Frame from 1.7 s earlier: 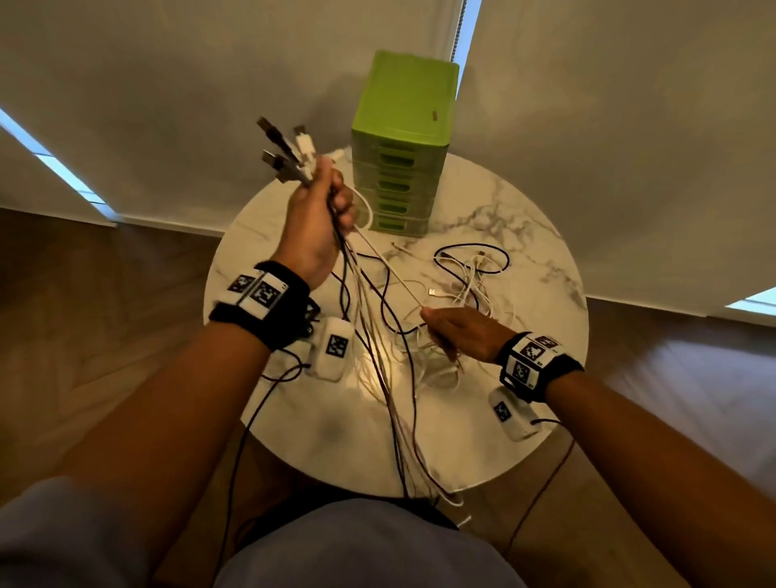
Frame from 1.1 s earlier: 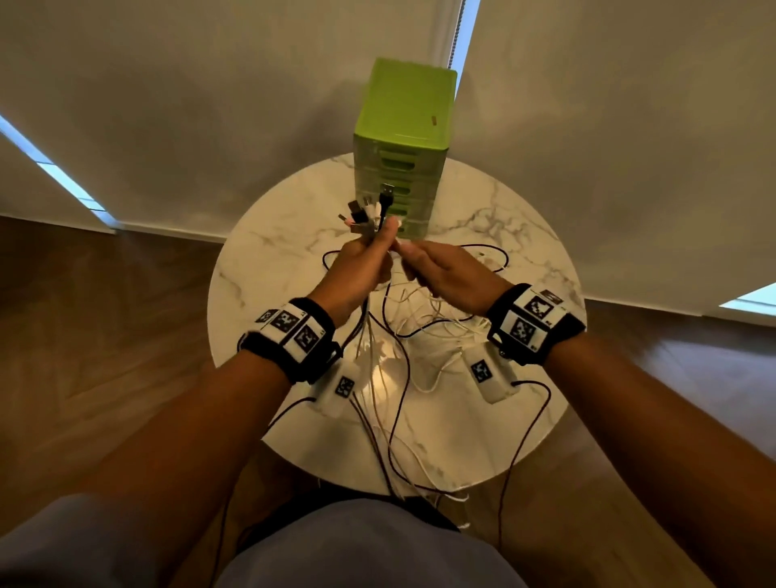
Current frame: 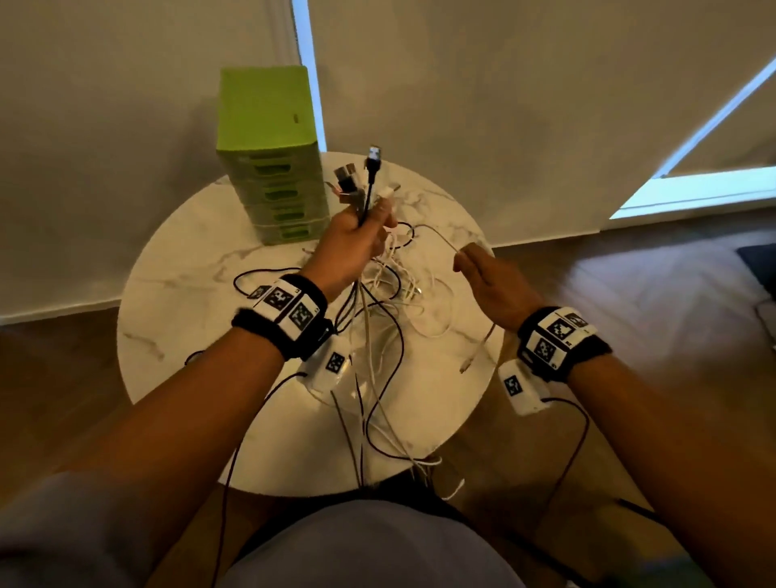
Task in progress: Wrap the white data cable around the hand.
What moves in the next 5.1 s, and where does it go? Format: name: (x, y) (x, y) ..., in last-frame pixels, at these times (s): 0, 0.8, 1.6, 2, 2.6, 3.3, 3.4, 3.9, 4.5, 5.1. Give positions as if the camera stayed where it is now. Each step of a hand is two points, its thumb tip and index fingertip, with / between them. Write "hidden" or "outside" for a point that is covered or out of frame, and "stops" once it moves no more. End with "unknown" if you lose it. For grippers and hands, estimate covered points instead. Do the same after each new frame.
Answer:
bundle of black and white cables: (361, 261) (431, 293) (408, 284) (399, 277) (445, 278) (463, 273) (460, 271) (459, 260) (447, 258) (354, 234)
white data cable: (446, 240) (467, 315) (452, 282) (467, 328) hidden hidden hidden hidden hidden hidden
left hand: (385, 201)/(394, 228) (455, 240)/(463, 269) (421, 227)/(433, 254) (410, 215)/(415, 245) (457, 225)/(461, 246) (482, 245)/(465, 194) (471, 234)/(474, 221) (474, 206)/(462, 215) (453, 214)/(477, 236) (343, 184)/(318, 181)
right hand: (459, 256)/(457, 269) (510, 315)/(504, 328) (462, 288)/(460, 299) (500, 355)/(502, 369) (421, 317)/(441, 339) (457, 280)/(447, 280) (453, 284)/(452, 291) (456, 275)/(465, 286) (438, 277)/(437, 269) (434, 314)/(442, 292)

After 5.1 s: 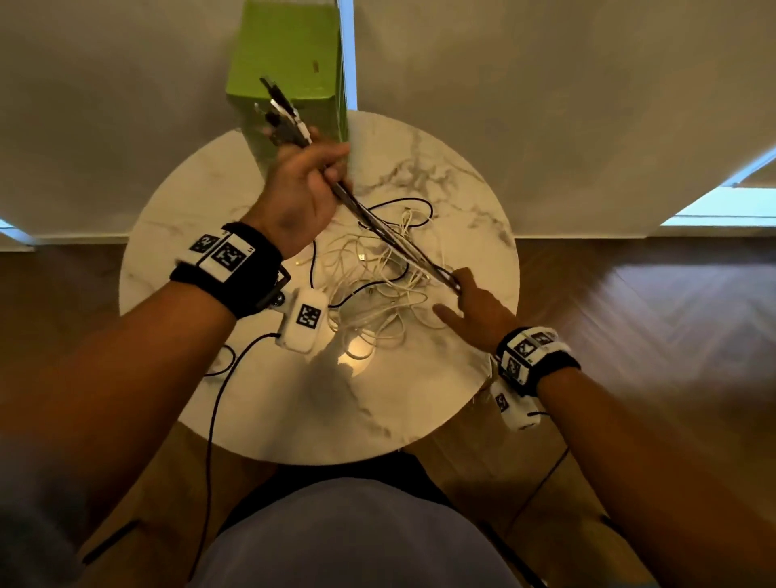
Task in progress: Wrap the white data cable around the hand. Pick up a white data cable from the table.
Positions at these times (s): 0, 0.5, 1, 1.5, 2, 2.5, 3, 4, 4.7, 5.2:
bundle of black and white cables: (358, 209) (309, 247) (338, 240) (343, 238) (346, 243) (349, 250) (349, 245) (235, 210) (303, 234) (264, 237)
white data cable: hidden hidden (398, 257) (428, 237) (416, 262) (457, 242) (378, 206) (349, 272) (336, 238) (392, 190)
left hand: (346, 151)/(318, 144) (327, 185)/(303, 191) (358, 192)/(341, 195) (362, 196)/(346, 196) (367, 200)/(347, 205) (372, 206)/(354, 209) (358, 180)/(344, 195) (174, 113)/(189, 148) (299, 158)/(312, 186) (270, 156)/(281, 186)
right hand: (434, 307)/(448, 284) (372, 332)/(394, 342) (402, 265)/(405, 262) (432, 224)/(443, 228) (418, 254)/(418, 261) (467, 212)/(467, 238) (383, 212)/(382, 231) (390, 298)/(401, 324) (332, 244)/(346, 268) (396, 211)/(407, 240)

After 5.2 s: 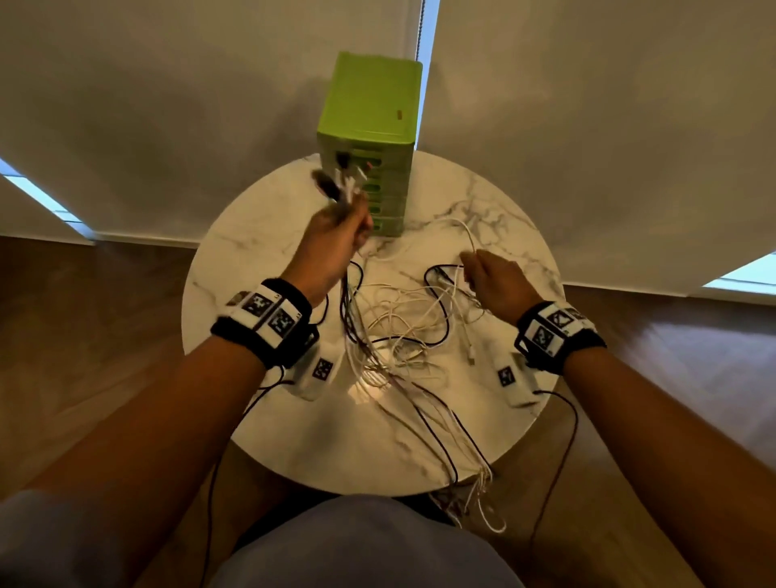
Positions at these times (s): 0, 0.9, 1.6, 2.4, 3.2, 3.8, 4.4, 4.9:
bundle of black and white cables: (346, 269) (340, 254) (510, 343) (500, 351) (500, 340) (495, 300) (446, 315) (435, 329)
white data cable: (467, 236) (440, 291) (535, 345) (532, 385) hidden hidden hidden hidden
white data cable: hidden hidden hidden hidden hidden hidden (506, 355) (523, 353)
left hand: (363, 196)/(369, 224) (336, 168)/(350, 187) (559, 275)/(563, 299) (550, 282)/(549, 316) (540, 252)/(532, 295) (487, 214)/(480, 258) (470, 227)/(460, 250) (471, 268)/(452, 283)
right hand: (464, 255)/(470, 283) (464, 309)/(467, 329) (521, 362)/(520, 363) (534, 416)/(564, 363) (510, 385)/(536, 335) (519, 349)/(534, 382) (465, 438)/(489, 397) (526, 346)/(527, 346)

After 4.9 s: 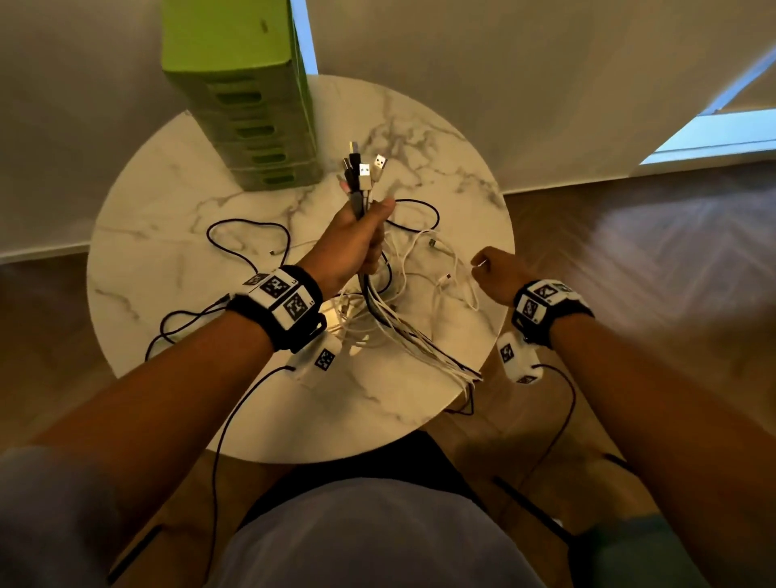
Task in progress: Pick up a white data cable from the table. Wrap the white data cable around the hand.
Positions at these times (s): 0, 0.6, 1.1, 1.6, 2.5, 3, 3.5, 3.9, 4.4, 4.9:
bundle of black and white cables: (365, 279) (361, 278) (363, 284) (299, 266) (297, 255) (239, 229) (280, 274) (253, 244) (230, 244) (417, 292)
white data cable: (473, 276) (482, 241) (363, 228) (336, 261) (300, 205) (328, 267) (309, 192) (322, 244) (361, 241) (473, 327)
left hand: (388, 201)/(369, 223) (357, 213)/(372, 229) (349, 199)/(368, 225) (257, 182)/(280, 213) (266, 158)/(299, 204) (172, 111)/(194, 148) (281, 168)/(308, 208) (230, 144)/(247, 170) (200, 131)/(219, 159) (441, 212)/(448, 235)
right hand: (474, 269)/(476, 268) (499, 211)/(506, 216) (375, 231)/(365, 226) (348, 269)/(370, 299) (299, 214)/(307, 253) (366, 290)/(391, 322) (320, 201)/(335, 238) (339, 267)/(363, 299) (392, 224)/(378, 223) (507, 345)/(511, 337)

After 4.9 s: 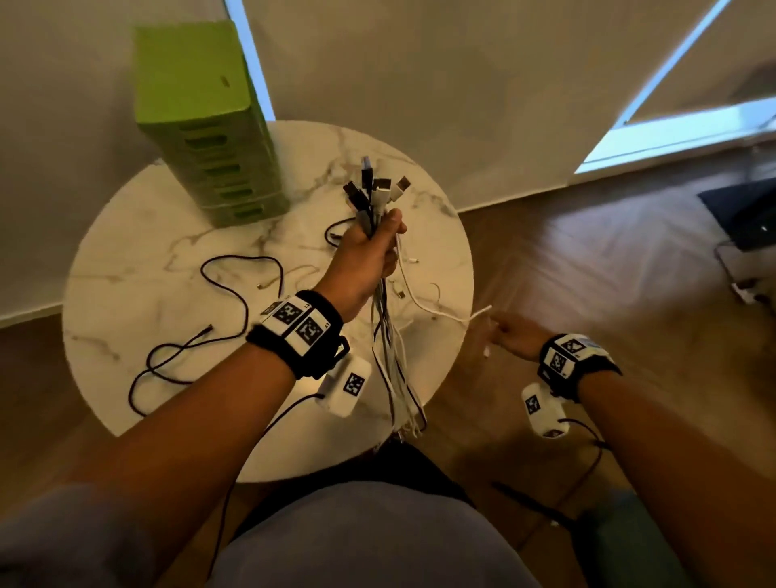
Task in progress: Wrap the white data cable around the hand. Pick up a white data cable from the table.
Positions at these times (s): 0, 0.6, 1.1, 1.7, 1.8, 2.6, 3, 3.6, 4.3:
bundle of black and white cables: (381, 285) (393, 307) (363, 287) (349, 299) (338, 293) (294, 278) (153, 295) (111, 311) outside
white data cable: (436, 313) (439, 305) (387, 287) (419, 279) (425, 285) hidden hidden hidden hidden
left hand: (391, 213)/(400, 232) (407, 232)/(414, 251) (364, 217)/(373, 241) (354, 219)/(365, 244) (339, 214)/(351, 239) (299, 229)/(313, 236) (152, 225)/(121, 181) outside outside
right hand: (471, 329)/(475, 324) (462, 311)/(456, 320) (392, 317)/(388, 279) (434, 288)/(433, 298) (445, 300)/(446, 312) (284, 299)/(276, 288) (183, 331)/(163, 336) (93, 317)/(113, 319) outside

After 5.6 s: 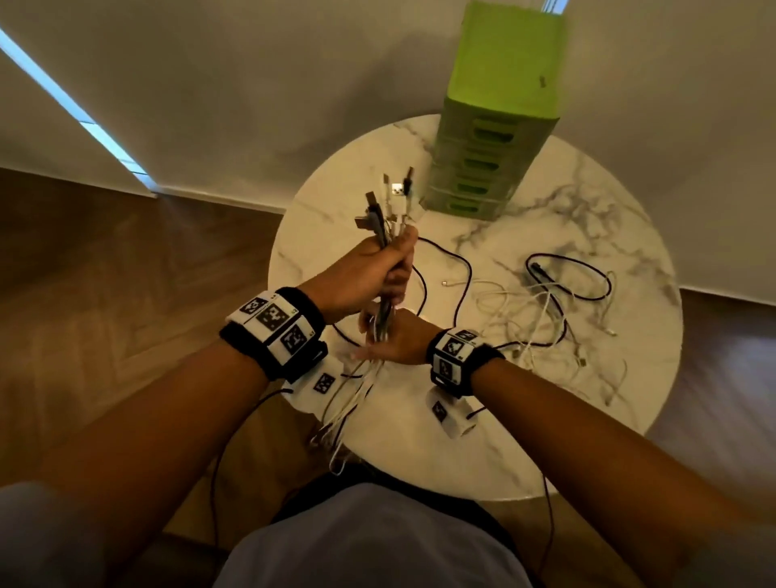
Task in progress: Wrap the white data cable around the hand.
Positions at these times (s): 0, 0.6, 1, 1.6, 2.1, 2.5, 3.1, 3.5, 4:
bundle of black and white cables: (386, 303) (437, 298) (452, 310) (482, 322) (489, 321) (458, 293) (441, 283) (462, 292) (438, 276)
white data cable: (527, 321) (527, 321) (533, 328) (562, 340) (587, 335) (548, 312) (530, 305) (532, 309) (498, 303)
black cable: (467, 285) (467, 285) (467, 285) (524, 304) (541, 296) (513, 293) (495, 278) (508, 274) (489, 265)
left hand: (415, 228)/(403, 268) (465, 231)/(456, 258) (477, 241)/(471, 269) (510, 275)/(503, 295) (540, 299)/(538, 292) (504, 264)/(504, 274) (463, 230)/(465, 237) (479, 220)/(480, 243) (442, 199)/(458, 239)
right hand: (347, 349)/(362, 338) (484, 344)/(478, 335) (511, 338)/(509, 319) (523, 315)/(528, 319) (527, 293)/(528, 298) (544, 298)/(535, 283) (509, 272)/(501, 287) (494, 238)/(486, 244) (459, 291)/(476, 322)

